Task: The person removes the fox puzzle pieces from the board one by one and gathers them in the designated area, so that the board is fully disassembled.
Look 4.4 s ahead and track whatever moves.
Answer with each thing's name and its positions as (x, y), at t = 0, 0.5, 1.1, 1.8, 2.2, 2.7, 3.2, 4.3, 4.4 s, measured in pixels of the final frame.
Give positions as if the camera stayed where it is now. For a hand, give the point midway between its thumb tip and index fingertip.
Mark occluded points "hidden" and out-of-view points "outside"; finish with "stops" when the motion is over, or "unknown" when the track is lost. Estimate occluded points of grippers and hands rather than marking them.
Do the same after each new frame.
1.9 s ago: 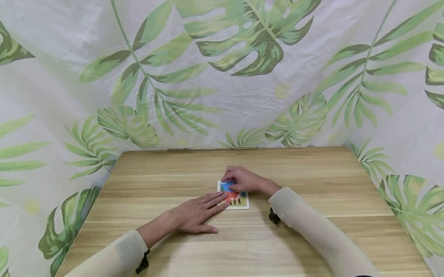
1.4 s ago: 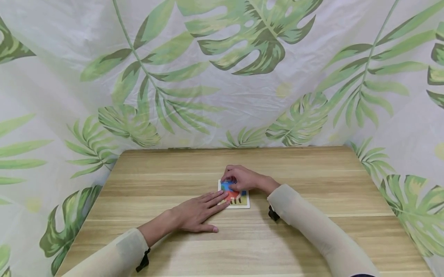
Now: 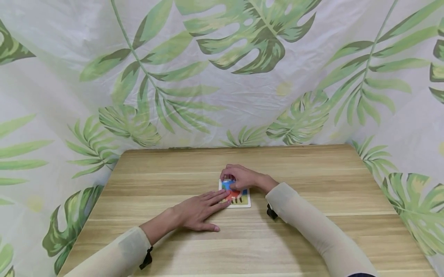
blue and green puzzle piece: (226, 185) (226, 185) (226, 184) (227, 184) (230, 182) (237, 181) (251, 181) (270, 182) (270, 182)
right hand: (218, 183) (218, 182) (218, 182) (218, 181) (222, 178) (229, 178) (243, 177) (261, 178) (261, 178)

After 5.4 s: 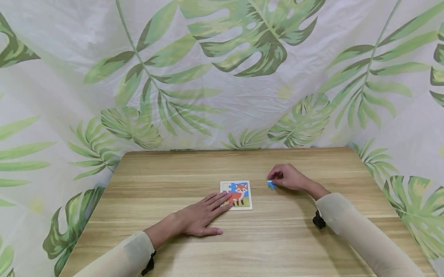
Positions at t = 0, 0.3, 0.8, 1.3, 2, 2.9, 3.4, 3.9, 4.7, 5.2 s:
right hand: (261, 180) (254, 179) (239, 181) (230, 183) (227, 184) stops

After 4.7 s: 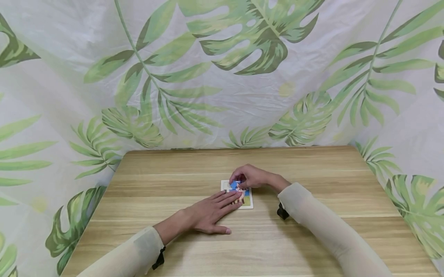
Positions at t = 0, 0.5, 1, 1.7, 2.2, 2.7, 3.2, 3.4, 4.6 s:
blue puzzle piece with fox ear: (236, 185) (237, 183) (242, 181) (260, 179) (275, 180) (285, 180) stops
right hand: (226, 185) (227, 184) (232, 180) (249, 177) (264, 178) (274, 179) stops

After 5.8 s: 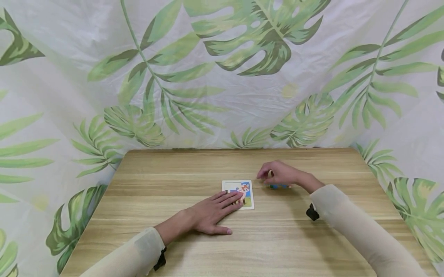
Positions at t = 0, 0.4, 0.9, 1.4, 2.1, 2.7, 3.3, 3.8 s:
right hand: (253, 180) (242, 182) (235, 184) stops

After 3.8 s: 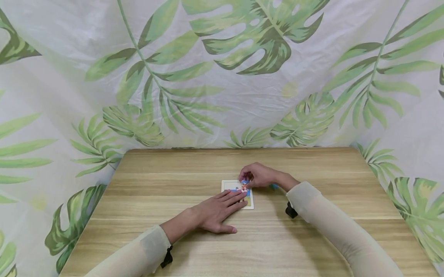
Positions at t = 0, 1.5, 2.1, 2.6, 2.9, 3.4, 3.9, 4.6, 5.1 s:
fox face puzzle piece: (246, 183) (250, 182) (264, 181) (279, 182) (286, 182) (297, 183) (301, 184) stops
right hand: (235, 184) (239, 180) (252, 178) (267, 179) (275, 179) (285, 180) (290, 182) stops

